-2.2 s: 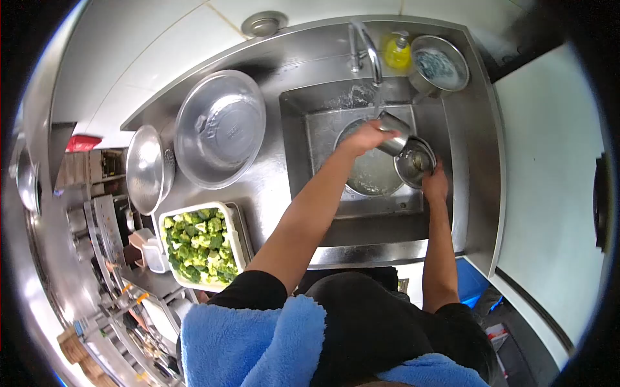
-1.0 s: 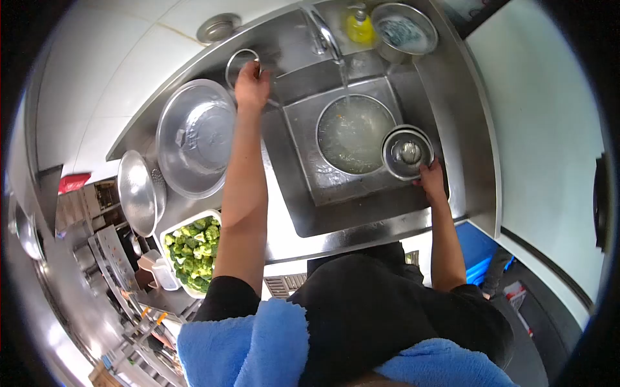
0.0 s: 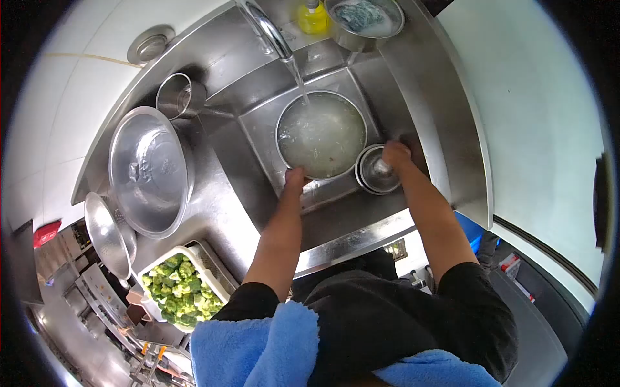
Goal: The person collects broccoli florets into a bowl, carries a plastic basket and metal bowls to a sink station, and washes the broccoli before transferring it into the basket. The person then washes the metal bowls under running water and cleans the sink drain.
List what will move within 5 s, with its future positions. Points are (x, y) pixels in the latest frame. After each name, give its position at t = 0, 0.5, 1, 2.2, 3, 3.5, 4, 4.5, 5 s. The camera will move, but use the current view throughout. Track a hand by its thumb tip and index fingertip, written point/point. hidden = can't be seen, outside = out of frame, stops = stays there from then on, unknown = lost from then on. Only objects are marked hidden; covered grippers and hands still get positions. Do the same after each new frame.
large steel mixing bowl: (321, 134) (303, 142) (311, 119) (330, 136) (135, 182) stops
small steel bowl: (380, 168) (372, 166) (349, 163) (349, 163) (349, 163) (343, 153) (313, 133) (304, 136) (301, 103)
left hand: (305, 163)/(303, 163) (271, 152)/(260, 138) (285, 114)/(294, 95) (284, 156)/(274, 149) (163, 229)/(168, 211) (157, 235)/(168, 223) (284, 173)/(285, 171) (298, 115)/(278, 108) (270, 105)/(288, 115)
right hand: (387, 153)/(388, 153) (379, 155)/(379, 155) (347, 120)/(351, 92) (400, 172)/(395, 131) (148, 167)/(158, 165) (308, 144)/(314, 134) (324, 141)/(327, 138) (305, 112)/(298, 100) (315, 88)/(316, 77)

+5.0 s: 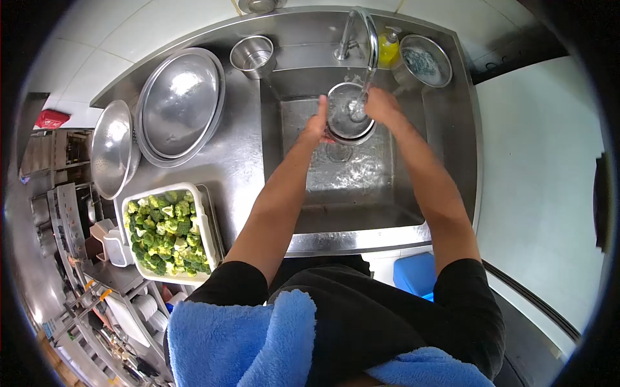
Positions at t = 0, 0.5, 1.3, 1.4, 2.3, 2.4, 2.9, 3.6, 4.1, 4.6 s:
small steel bowl: (349, 109) (342, 115) (245, 143) (245, 143) hidden hidden hidden hidden hidden hidden
small steel bowl: hidden hidden (332, 130) (344, 118) (242, 151) (250, 160) stops
small steel bowl: hidden hidden hidden hidden (340, 146) (336, 145) (362, 96) (352, 117) (354, 141) (341, 108)
left hand: (326, 99)/(332, 116) (322, 123)/(337, 128) (324, 133)/(319, 134) (326, 124)/(323, 128) (325, 156)/(331, 155) (321, 155)/(325, 154) (315, 154)/(318, 158) (335, 124)/(333, 129) (353, 119)/(348, 112) (325, 117)/(323, 111)
right hand: (367, 101)/(370, 94) (363, 101)/(353, 85) (321, 121)/(317, 101) (362, 107)/(366, 92) (244, 165)/(221, 172) (241, 149)/(216, 154) (374, 107)/(376, 98) (365, 120)/(365, 117) (364, 122)/(365, 117) (329, 119)/(329, 120)

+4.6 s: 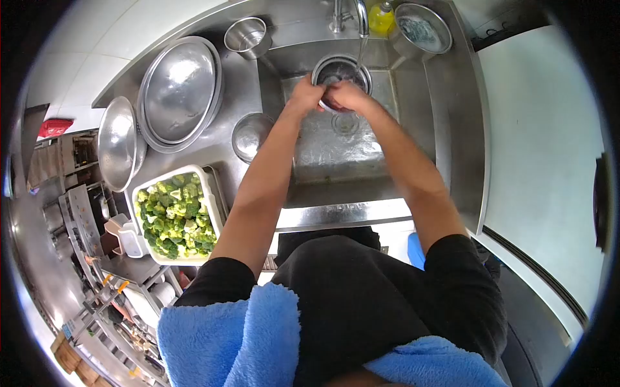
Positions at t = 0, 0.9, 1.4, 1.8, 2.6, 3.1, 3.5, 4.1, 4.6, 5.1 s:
small steel bowl: (342, 80) (306, 86) (244, 142) (244, 142) (244, 142) (244, 142) hidden hidden hidden hidden
small steel bowl: hidden (345, 121) (334, 101) (358, 80) (398, 98) hidden hidden hidden hidden hidden
small steel bowl: hidden hidden hidden (335, 76) (352, 87) (330, 88) (250, 134) (251, 153) stops
left hand: (325, 89)/(323, 84) (336, 120)/(336, 126) (329, 120)/(327, 114) (334, 88)/(336, 90) (325, 78)/(340, 93) (309, 92)/(307, 83) (238, 153)/(236, 126) (268, 160)/(250, 141) (265, 146)/(249, 131) (263, 147)/(248, 133)
right hand: (330, 91)/(330, 93) (320, 92)/(291, 74) (281, 134)/(258, 120) (380, 88)/(385, 75) (416, 97)/(417, 96) (359, 78)/(343, 83) (347, 25)/(350, 20) (356, 94)/(360, 91) (341, 128)/(342, 124) (346, 133)/(346, 130)

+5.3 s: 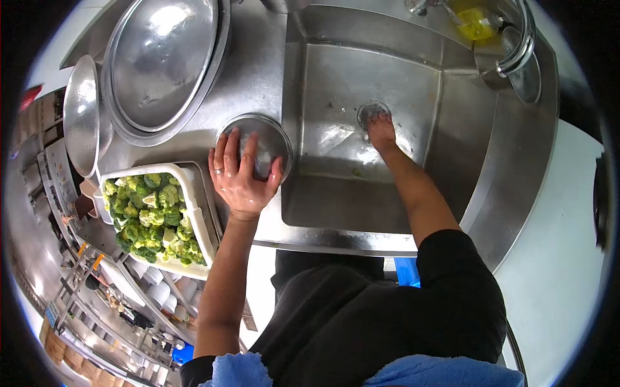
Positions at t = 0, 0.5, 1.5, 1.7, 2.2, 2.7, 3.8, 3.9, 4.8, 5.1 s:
round metal drain strainer: hidden hidden hidden hidden hidden hidden (406, 116) (399, 109) (373, 116) (373, 116)
left hand: (278, 157)/(257, 134) (272, 160)/(252, 135) (270, 166)/(248, 142) (268, 167)/(245, 143) (271, 163)/(249, 138) stops
right hand: (371, 128)/(372, 122) (369, 115)/(369, 116) outside outside unknown

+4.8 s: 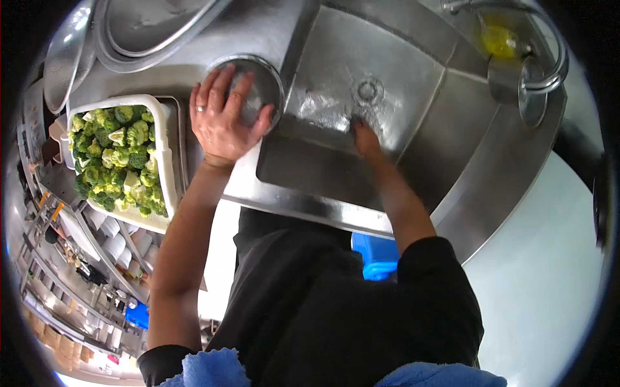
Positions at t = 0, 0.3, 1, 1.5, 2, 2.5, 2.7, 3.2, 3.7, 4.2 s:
right hand: (357, 132)/(355, 124) (365, 20)/(362, 22) (418, 79)/(432, 86) (304, 53)/(319, 38) (367, 133)/(368, 127) (327, 102)/(327, 90) (372, 127)/(377, 120) (341, 121)/(341, 108) (324, 84)/(327, 74) (374, 63)/(383, 55)

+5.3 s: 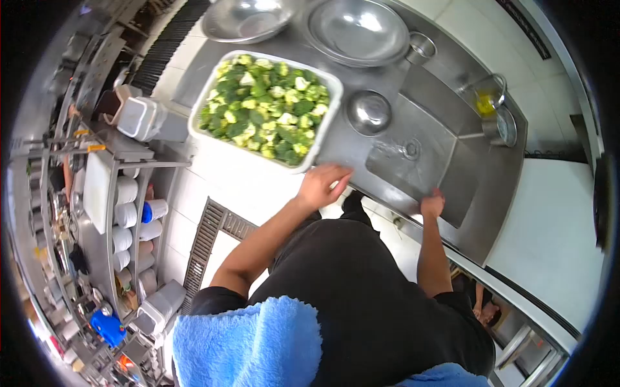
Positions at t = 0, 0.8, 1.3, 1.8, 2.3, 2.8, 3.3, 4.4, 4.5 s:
small steel bowl: (368, 112) (368, 112) (376, 119) (451, 97) hidden hidden hidden hidden hidden
left hand: (345, 179)/(349, 172) (252, 225)/(252, 225) (249, 218)/(249, 221) (266, 201)/(261, 200) (261, 204)/(261, 210) (266, 228)/(267, 233) (262, 218)/(262, 221) (263, 213)/(259, 220) (262, 225)/(260, 232)
right hand: (426, 197)/(434, 189) (394, 103)/(386, 113) (400, 109)/(383, 108) (474, 92)/(464, 91) unknown

